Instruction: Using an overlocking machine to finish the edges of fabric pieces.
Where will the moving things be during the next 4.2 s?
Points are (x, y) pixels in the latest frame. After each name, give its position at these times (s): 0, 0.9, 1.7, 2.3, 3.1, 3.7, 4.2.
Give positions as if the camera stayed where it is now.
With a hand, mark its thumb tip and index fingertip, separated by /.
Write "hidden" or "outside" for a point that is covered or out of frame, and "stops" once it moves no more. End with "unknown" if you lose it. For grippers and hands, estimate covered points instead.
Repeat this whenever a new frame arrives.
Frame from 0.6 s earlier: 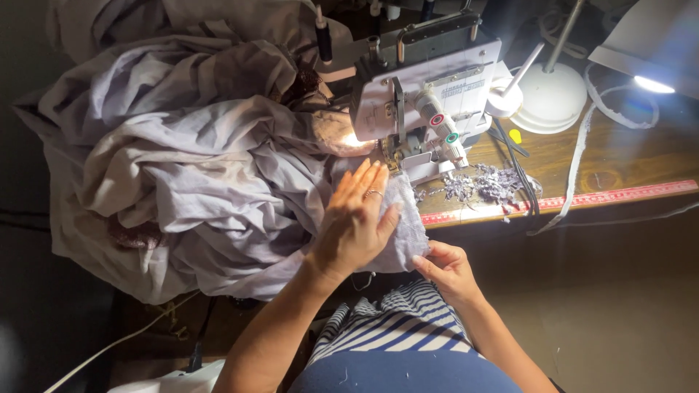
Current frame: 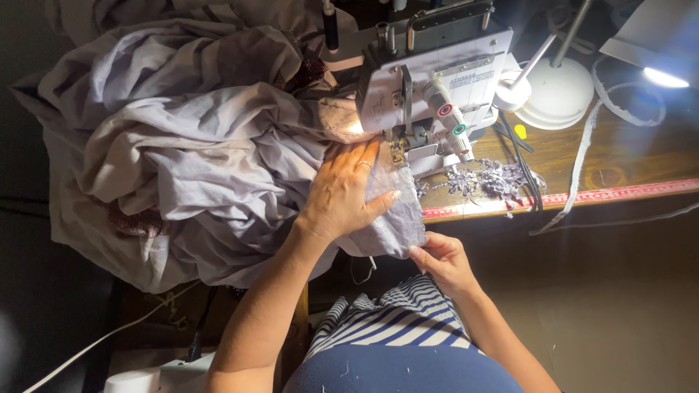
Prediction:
large pale lavender fabric: (224, 158) (221, 159) (222, 157) (221, 156) (220, 153) (236, 161) (217, 126)
left hand: (399, 195)/(377, 141) (393, 194)/(378, 146) (396, 197)/(378, 138) (397, 194)/(375, 125) (402, 187)/(364, 135) (195, 167)/(163, 157) (183, 58)/outside
right hand: (410, 249)/(408, 250) (413, 232)/(413, 234) (402, 224)/(406, 223) (397, 221)/(399, 218) (410, 212)/(410, 215) (377, 214)/(375, 209) (409, 253)/(398, 243)

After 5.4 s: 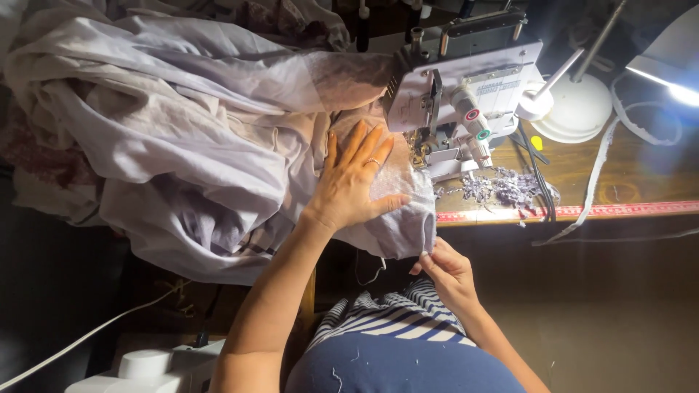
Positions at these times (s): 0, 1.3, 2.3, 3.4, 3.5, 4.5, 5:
large pale lavender fabric: (218, 142) (225, 142) (225, 138) (222, 132) (223, 133) (222, 144) (229, 99)
left hand: (409, 203)/(391, 139) (403, 206)/(401, 144) (403, 201)/(399, 129) (398, 196)/(387, 137) (396, 194)/(385, 136) (279, 193)/(207, 163) (229, 76)/(190, 29)
right hand: (423, 255)/(413, 254) (439, 235)/(434, 241) (438, 219)/(433, 219) (431, 224)/(425, 225) (435, 219)/(427, 222) (394, 221)/(390, 220) (460, 231)/(454, 212)

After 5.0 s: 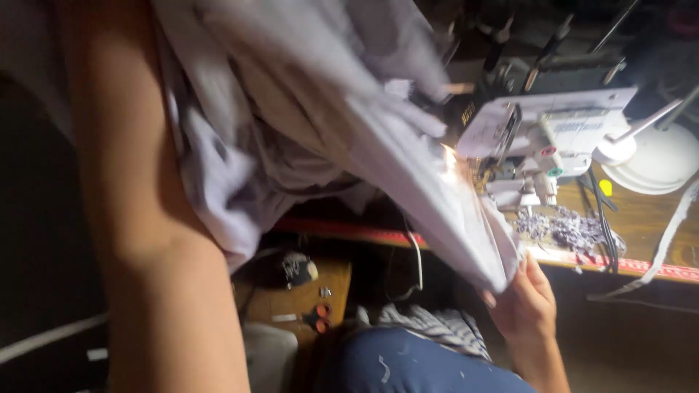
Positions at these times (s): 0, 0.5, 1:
large pale lavender fabric: (306, 109) (321, 137) (318, 156)
left hand: (305, 88)/(281, 43) (284, 80)/(232, 40) unknown
right hand: (510, 268)/(505, 247) (423, 288)/(421, 284) (476, 335)/(477, 344)

